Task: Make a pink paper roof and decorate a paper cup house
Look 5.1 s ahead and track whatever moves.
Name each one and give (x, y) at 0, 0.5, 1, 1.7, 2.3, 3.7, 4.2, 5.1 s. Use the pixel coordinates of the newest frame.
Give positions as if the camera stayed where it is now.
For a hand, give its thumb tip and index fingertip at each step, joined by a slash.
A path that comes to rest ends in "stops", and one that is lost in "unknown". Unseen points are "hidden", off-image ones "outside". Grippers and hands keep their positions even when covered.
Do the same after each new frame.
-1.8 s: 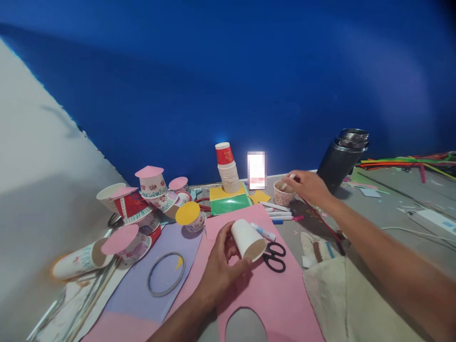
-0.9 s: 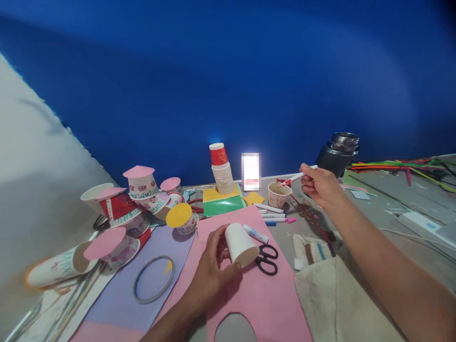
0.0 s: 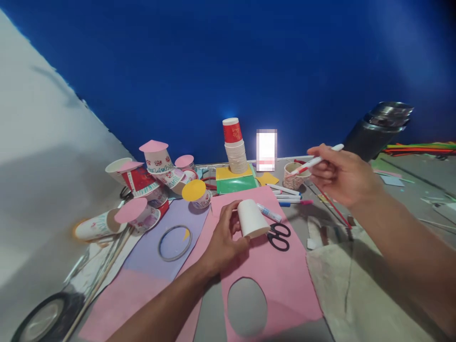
white marker with salmon-pink tip: (318, 160) (298, 222) (297, 223) (297, 223) (295, 222) stops
left hand: (261, 239)/(244, 204) (259, 244)/(247, 205) (259, 246)/(249, 206) (257, 248)/(250, 207) (253, 249)/(251, 208) stops
right hand: (314, 146)/(311, 157) (288, 220)/(287, 227) (285, 224)/(284, 232) (284, 223)/(283, 231) (284, 223)/(283, 228) (284, 221)/(282, 226) (283, 222)/(283, 228) (283, 219)/(283, 223)

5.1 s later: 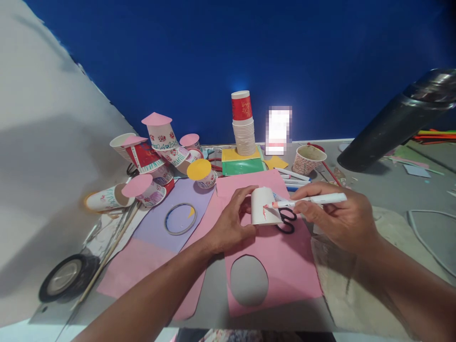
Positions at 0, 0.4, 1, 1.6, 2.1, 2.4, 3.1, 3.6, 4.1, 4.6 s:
white marker with salmon-pink tip: (308, 201) (309, 202) (312, 200) (316, 198) (317, 199) (323, 196) (323, 196) (325, 197) (326, 197) (330, 202)
left hand: (259, 231)/(260, 190) (264, 230)/(260, 190) (265, 231)/(260, 190) (269, 231)/(260, 189) (269, 232)/(262, 188) (271, 231)/(261, 187) (270, 232)/(262, 187) stops
right hand: (294, 201)/(293, 205) (294, 200)/(293, 205) (296, 199)/(295, 204) (299, 196)/(300, 203) (300, 198)/(300, 203) (309, 191)/(308, 199) (308, 192)/(306, 200) (309, 193)/(308, 199) (309, 193)/(309, 202) (313, 196)/(314, 207)

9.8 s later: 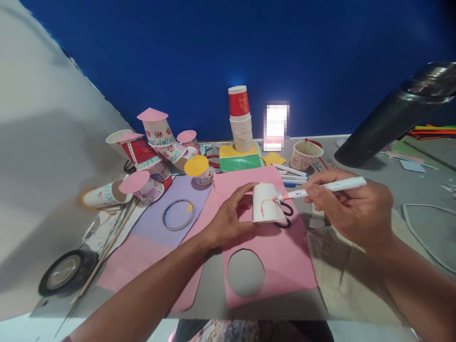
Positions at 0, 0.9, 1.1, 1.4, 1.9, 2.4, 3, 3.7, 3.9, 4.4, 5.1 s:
white marker with salmon-pink tip: (321, 190) (317, 191) (321, 190) (319, 190) (314, 192) (313, 195) (312, 203) (313, 203) (313, 204) (311, 200) (320, 197)
right hand: (304, 184)/(305, 195) (303, 185)/(303, 196) (306, 184)/(306, 195) (302, 186)/(304, 196) (300, 187)/(300, 197) (298, 189)/(299, 199) (296, 198)/(298, 209) (298, 198)/(300, 210) (298, 199)/(301, 210) (296, 194)/(300, 209) (304, 189)/(308, 202)

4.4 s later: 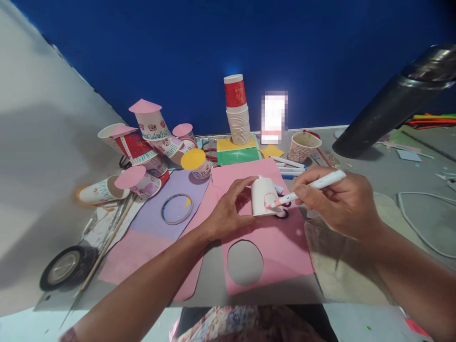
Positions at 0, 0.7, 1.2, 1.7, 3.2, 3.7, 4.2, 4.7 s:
white marker with salmon-pink tip: (309, 190) (317, 187) (319, 186) (318, 184) (318, 178) (319, 179) (314, 182) (309, 190)
right hand: (294, 185)/(298, 199) (302, 180)/(305, 192) (302, 178)/(306, 191) (302, 177)/(307, 188) (303, 172)/(305, 182) (303, 173)/(304, 183) (300, 176)/(301, 188) (291, 184)/(296, 198)

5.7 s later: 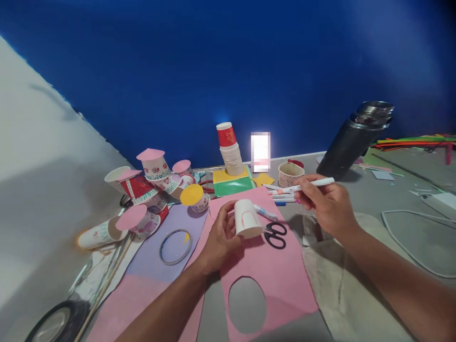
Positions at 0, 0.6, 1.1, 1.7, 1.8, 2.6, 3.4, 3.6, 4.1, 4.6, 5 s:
white paper cup: (247, 219) (254, 223) stops
white marker with salmon-pink tip: (304, 186) (295, 214) (295, 219) (301, 212) (306, 202) (317, 168) hidden hidden hidden hidden hidden
white marker with red tip: hidden hidden hidden hidden hidden hidden (299, 204) (297, 210) (291, 214) (294, 213) (299, 214)
left hand: (249, 239)/(240, 203) (256, 247)/(249, 208) (260, 247)/(249, 209) (261, 249)/(250, 211) (262, 248)/(249, 210) (257, 242)/(247, 208) (261, 246)/(249, 208) stops
right hand: (299, 179)/(298, 188) (283, 215)/(284, 220) (281, 218)/(283, 226) (286, 211)/(287, 216) (292, 200)/(291, 203) (310, 164)/(314, 169) (289, 201)/(293, 205) (287, 208)/(287, 213) (283, 211)/(283, 218) (285, 211)/(287, 220) (289, 211)/(289, 219)

